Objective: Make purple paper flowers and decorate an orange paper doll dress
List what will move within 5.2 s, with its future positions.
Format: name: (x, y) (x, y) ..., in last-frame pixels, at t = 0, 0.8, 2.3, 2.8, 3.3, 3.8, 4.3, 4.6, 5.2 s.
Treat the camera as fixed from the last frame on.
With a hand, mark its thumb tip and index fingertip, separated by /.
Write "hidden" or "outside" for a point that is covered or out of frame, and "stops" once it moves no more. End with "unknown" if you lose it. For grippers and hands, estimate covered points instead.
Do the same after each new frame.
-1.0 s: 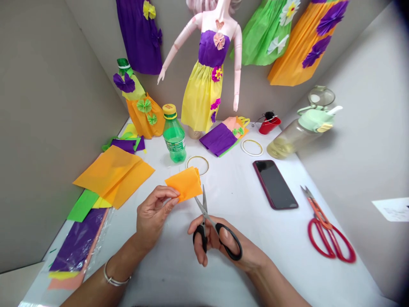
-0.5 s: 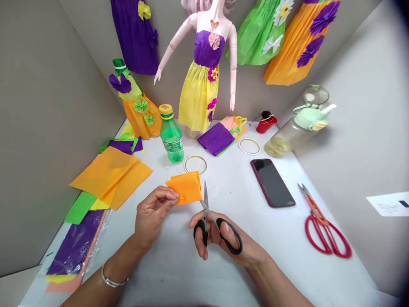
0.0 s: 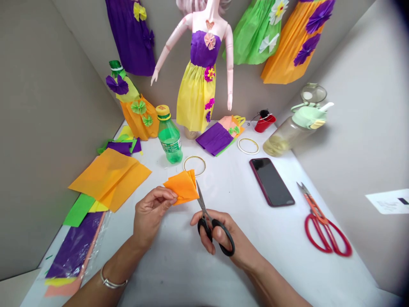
black-handled scissors: (207, 218) (208, 220) (195, 230) stops
long orange paper strip: (182, 187) (181, 186) (178, 201) (167, 188) (165, 193) (172, 197) stops
small orange paper offcut: hidden hidden (187, 180) (184, 172) (113, 188) stops
left hand: (175, 198)/(172, 199) (174, 197)/(171, 198) (162, 190)/(162, 189) (159, 185)/(158, 185) (154, 183)/(158, 186) (165, 186)/(169, 189) (167, 188)/(167, 190) (164, 187)/(165, 189) (167, 189)/(166, 191)
right hand: (214, 228)/(193, 226) (212, 228)/(194, 229) (186, 198)/(192, 197) (168, 186)/(176, 182) (120, 166)/(128, 172) (175, 191)/(182, 197) (183, 188)/(182, 201) (178, 194)/(177, 199) (178, 196)/(181, 199)

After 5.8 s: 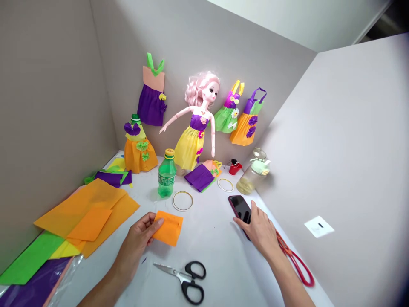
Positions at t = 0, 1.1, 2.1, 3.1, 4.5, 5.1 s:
long orange paper strip: (168, 229) (169, 233) (168, 234) (167, 235) (174, 232) (180, 226)
left hand: (164, 219)/(161, 225) (165, 222)/(162, 226) (165, 225)/(161, 227) (163, 223)/(159, 226) (171, 223)/(168, 227) (179, 233)/(181, 227)
right hand: (236, 216)/(250, 201) (261, 214)/(258, 204) (259, 217)/(251, 202) (258, 219)/(249, 206) (184, 232)/(183, 222) (191, 225)/(191, 217)

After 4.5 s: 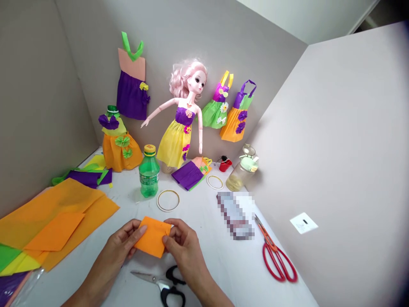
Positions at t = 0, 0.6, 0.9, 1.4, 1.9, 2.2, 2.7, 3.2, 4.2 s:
long orange paper strip: (153, 236) (159, 229) (159, 229) (158, 230) (159, 230) (156, 232) (154, 238) (153, 238) (149, 237)
left hand: (149, 227)/(148, 230) (156, 238)/(161, 230) (155, 235)/(157, 238) (155, 237)/(159, 234) (154, 237)/(158, 237) (153, 235)/(157, 235) (155, 239)/(161, 237) (155, 239)/(160, 236) (139, 238)/(150, 224)
right hand: (163, 237)/(164, 224) (170, 229)/(172, 218) (170, 230)/(171, 218) (168, 232)/(170, 221) (167, 232)/(169, 221) (173, 228)/(173, 218) (155, 249)/(156, 242) (156, 243)/(152, 247) (171, 230)/(174, 216)

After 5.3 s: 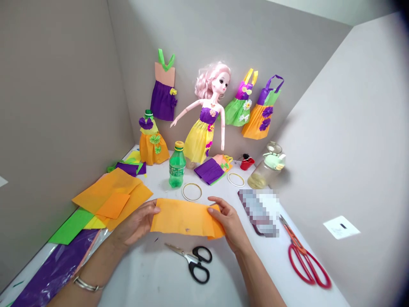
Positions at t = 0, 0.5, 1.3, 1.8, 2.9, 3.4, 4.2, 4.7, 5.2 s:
long orange paper strip: (187, 218) (180, 218) (176, 218) (180, 215) (155, 209) (153, 210) (155, 204) (159, 205) (162, 209)
left hand: (162, 210)/(164, 211) (157, 209)/(150, 207) (154, 208)/(149, 207) (143, 206)/(141, 202) (107, 194)/(107, 184) (106, 192)/(105, 183) (102, 191)/(102, 183) (103, 194)/(103, 185) (108, 200)/(110, 191)
right hand: (210, 207)/(209, 200) (209, 211)/(210, 212) (206, 224)/(199, 214) (228, 214)/(222, 208) (210, 236)/(207, 212) (204, 222)/(202, 218) (207, 213)/(208, 208) (215, 207)/(214, 204) (219, 210)/(216, 201)

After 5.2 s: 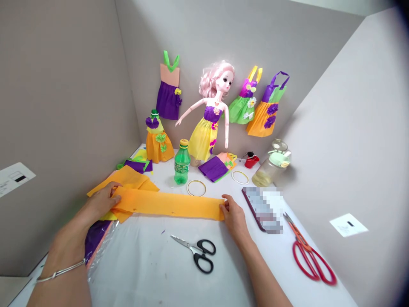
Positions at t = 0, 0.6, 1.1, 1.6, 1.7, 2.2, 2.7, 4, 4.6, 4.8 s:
long orange paper strip: (168, 204) (166, 204) (168, 206) (167, 206) (166, 205) (162, 205) (163, 206) (156, 204) stops
left hand: (118, 194)/(120, 187) (182, 208)/(186, 196) (191, 220)/(191, 199) (210, 240)/(213, 214) (212, 239)/(215, 215) (199, 201)/(201, 195) (207, 203)/(208, 201) (202, 198)/(202, 192) (197, 200)/(199, 194) (198, 200)/(200, 195)
right hand: (222, 206)/(220, 197) (222, 203)/(220, 197) (223, 207)/(222, 195) (216, 201)/(218, 197) (213, 201)/(215, 197) (218, 198)/(216, 196) (219, 200)/(216, 198) (216, 201)/(214, 197) (207, 208)/(207, 200) (209, 210)/(207, 200)

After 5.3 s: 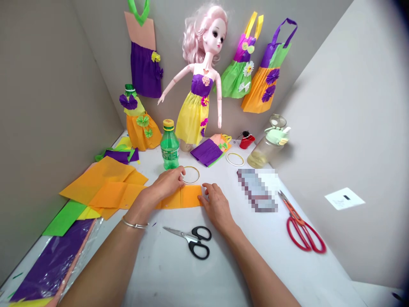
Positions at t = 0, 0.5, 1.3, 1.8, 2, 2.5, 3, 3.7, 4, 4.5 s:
long orange paper strip: (139, 195) (139, 197) (136, 196) (152, 202) (152, 202) (152, 204) (151, 204) (150, 204) (149, 200) (145, 155)
left hand: (184, 184)/(187, 179) (187, 199)/(189, 197) (185, 197)/(183, 194) (183, 191)/(182, 183) (186, 189)/(183, 188) (179, 195)/(174, 192) (170, 195)/(163, 192) (172, 195)/(164, 193) (172, 189)/(162, 188) (151, 138)/(145, 144)
right hand: (203, 197)/(201, 186) (203, 196)/(202, 190) (200, 197)/(202, 196) (202, 193)/(203, 196) (204, 192)/(205, 195) (208, 193)/(208, 192) (209, 192)/(209, 190) (208, 194)/(208, 185) (203, 193)/(202, 191) (194, 144)/(193, 144)

